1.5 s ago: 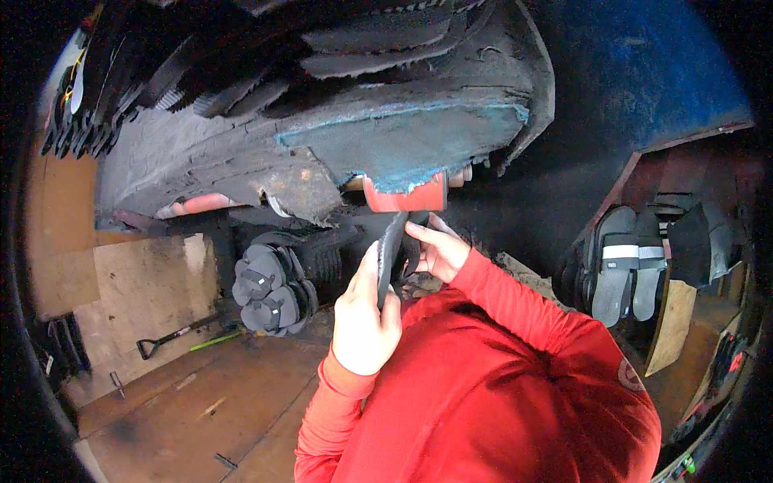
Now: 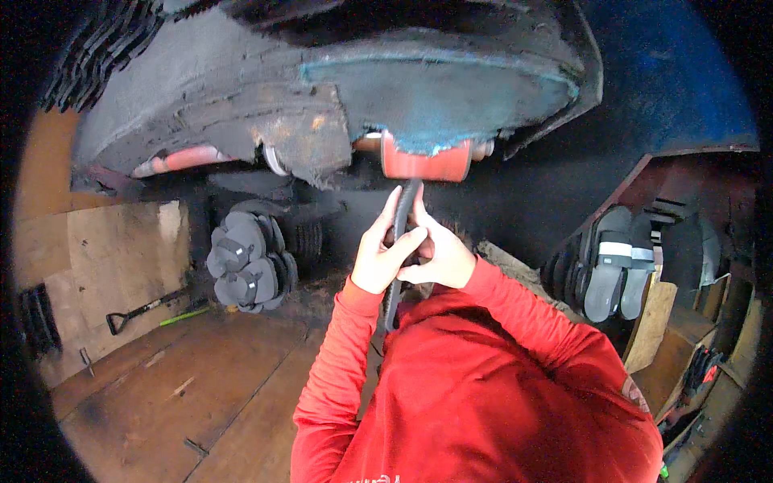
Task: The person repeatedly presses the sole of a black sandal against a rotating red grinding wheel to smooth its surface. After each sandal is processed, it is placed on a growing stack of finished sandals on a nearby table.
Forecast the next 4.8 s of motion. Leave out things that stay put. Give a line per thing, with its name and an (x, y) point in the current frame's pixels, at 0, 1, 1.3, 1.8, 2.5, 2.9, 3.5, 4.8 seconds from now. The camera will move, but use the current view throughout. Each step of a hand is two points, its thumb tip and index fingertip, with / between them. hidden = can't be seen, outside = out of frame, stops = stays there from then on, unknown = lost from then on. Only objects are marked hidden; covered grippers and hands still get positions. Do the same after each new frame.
black thong sandal: (400, 248) (400, 210) (412, 208) (412, 210) (410, 204) (392, 219) (402, 232) (419, 230)
left hand: (414, 238)/(399, 199) (416, 192)/(397, 194) (418, 196)/(406, 183) (405, 227)/(395, 204) (411, 200)/(401, 187) (393, 237)/(381, 217) (396, 268)/(387, 243) (430, 186)/(412, 184)
right hand: (400, 277)/(416, 190) (392, 266)/(388, 216) (415, 245)/(408, 201) (438, 232)/(440, 200) (429, 191)/(430, 184) (413, 204)/(408, 186) (424, 201)/(411, 186) (417, 242)/(404, 194)

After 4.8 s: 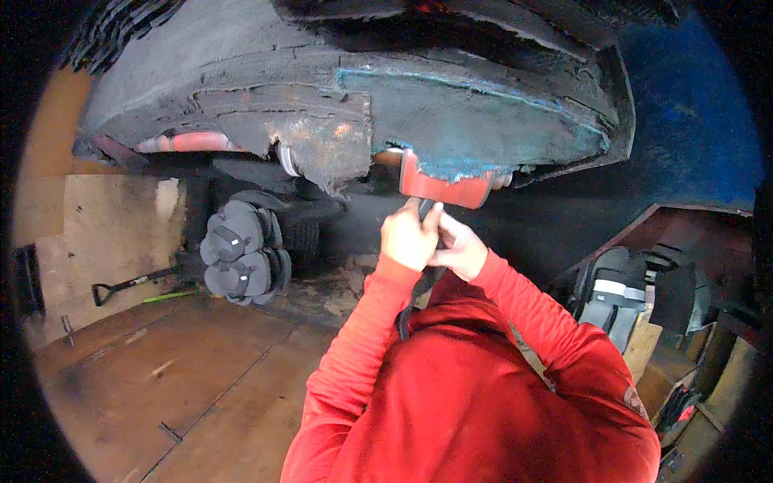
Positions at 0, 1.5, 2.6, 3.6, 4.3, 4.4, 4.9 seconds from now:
black thong sandal: (231, 234) (231, 234) (231, 234) (344, 267) (421, 219) (434, 223) (421, 229)
left hand: (440, 205)/(421, 200) (97, 367)/(50, 326) (269, 240)/(275, 211) (350, 268)/(350, 246) (427, 209)/(411, 199) (433, 208)/(417, 202) (428, 236)/(416, 210)
right hand: (419, 259)/(412, 209) (397, 372)/(382, 360) (515, 262)/(530, 230) (381, 315)/(394, 252) (392, 255)/(413, 208) (399, 255)/(419, 210) (404, 258)/(414, 222)

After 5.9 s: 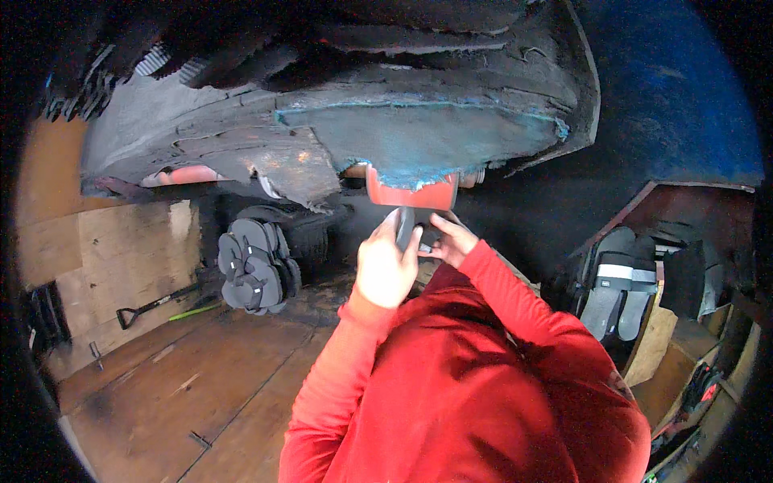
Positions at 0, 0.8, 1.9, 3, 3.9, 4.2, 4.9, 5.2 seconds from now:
black thong sandal: (407, 229) (383, 259) (382, 297) (402, 249) (402, 242) (383, 257) (409, 236) (386, 279)
left hand: (416, 230)/(400, 210) (372, 289)/(357, 249) (377, 321)/(366, 276) (426, 215)/(409, 212) (420, 231)/(406, 210) (393, 262)/(379, 233) (395, 239)/(387, 224) (378, 301)/(368, 274)
right hand: (432, 217)/(426, 206) (400, 225)/(397, 200) (411, 230)/(403, 203) (413, 263)/(406, 216) (418, 241)/(407, 218) (418, 248)/(437, 208) (424, 214)/(419, 207) (414, 233)/(424, 207)

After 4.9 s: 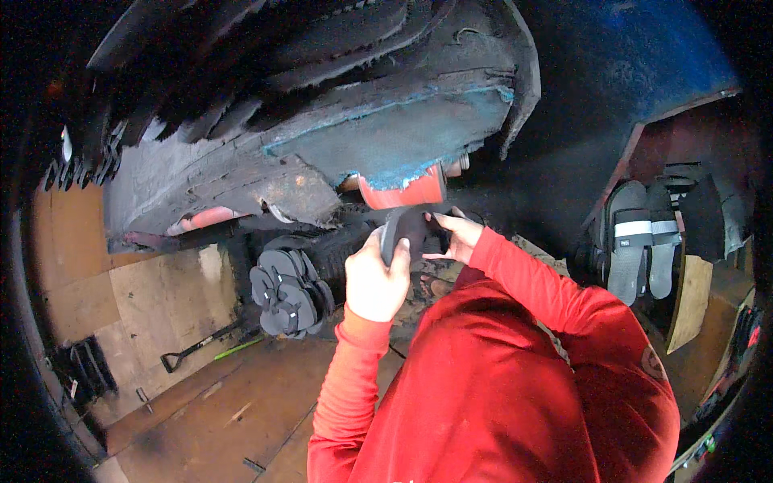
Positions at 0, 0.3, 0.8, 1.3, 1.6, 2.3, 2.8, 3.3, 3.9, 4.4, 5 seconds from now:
black thong sandal: (408, 232) (400, 262) (415, 277) (426, 265) (416, 251) (426, 252) (412, 231) (417, 229) (400, 277) (291, 380) hidden
left hand: (402, 239)/(393, 228) (393, 299)/(380, 275) (430, 272)/(397, 222) (433, 261)/(413, 208) (432, 271)/(400, 226) (433, 281)/(408, 233) (416, 229)/(392, 216) (423, 226)/(405, 218) (378, 282)/(366, 259) (199, 397)/(166, 319) (192, 328)/(194, 314)
right hand: (432, 212)/(427, 207) (423, 231)/(432, 206) (422, 249)/(431, 193) (430, 218)/(423, 195) (416, 250)/(416, 202) (427, 268)/(427, 207) (412, 274)/(404, 235) (422, 274)/(414, 229) (441, 292)/(428, 262) (544, 371)/(446, 381) unknown

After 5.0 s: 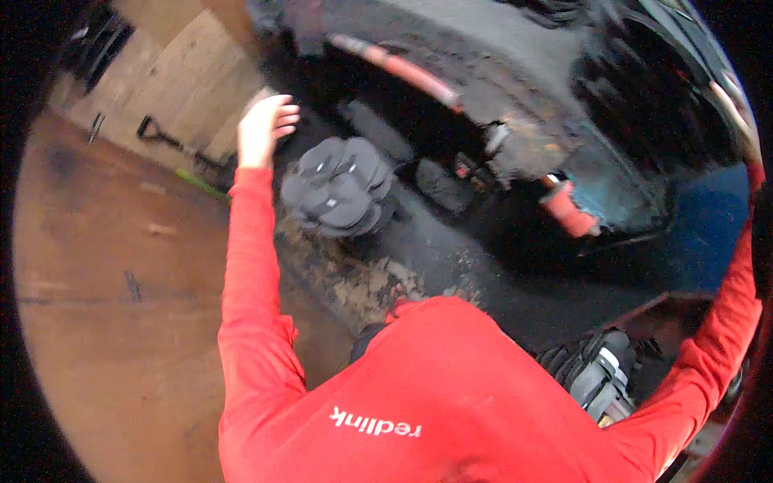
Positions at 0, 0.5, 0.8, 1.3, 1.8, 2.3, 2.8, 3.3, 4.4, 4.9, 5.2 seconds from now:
black thong sandal: (326, 202) (327, 202) (329, 202) (495, 253) (519, 233) (518, 237) (522, 237) (496, 244) (511, 237) (517, 237) (516, 246)
left hand: (282, 106)/(293, 102) (348, 201)/(368, 192) (343, 209)/(371, 202) (490, 241)/(484, 225) (533, 230)/(527, 219) (526, 244)/(522, 226) (529, 244)/(524, 224) (494, 268)/(506, 236) (518, 249)/(525, 225) (523, 250)/(540, 220) (516, 271)/(538, 233)

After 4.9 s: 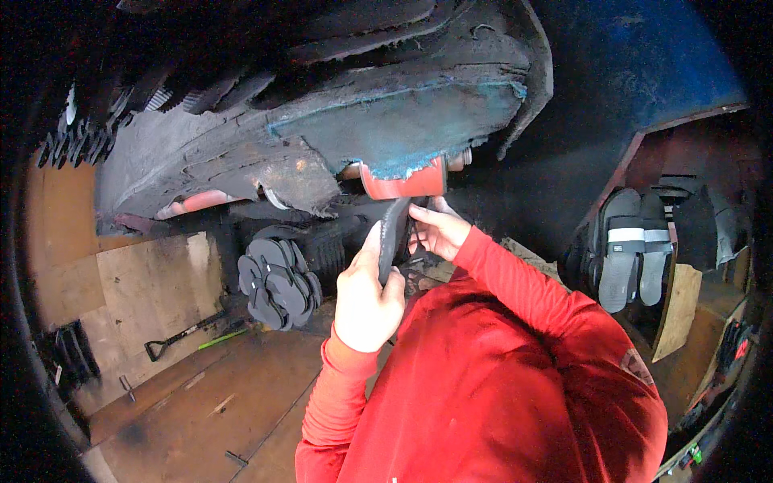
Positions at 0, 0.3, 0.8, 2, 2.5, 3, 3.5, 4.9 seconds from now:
black thong sandal: (394, 238) (391, 260) (388, 254) (398, 273) (411, 236) (413, 218) (407, 217) (380, 228)
left hand: (389, 273)/(383, 222) (379, 321)/(371, 264) (374, 309)/(368, 256) (416, 245)/(403, 206) (419, 238)/(405, 205) (418, 215)/(398, 206) (417, 210)/(403, 202) (385, 245)/(373, 226)
right hand: (408, 210)/(414, 192) (412, 229)/(417, 198) (407, 217)/(409, 191) (407, 274)/(413, 196) (414, 266)/(407, 208) (408, 268)/(401, 225) (415, 248)/(404, 217) (410, 201)/(400, 191)

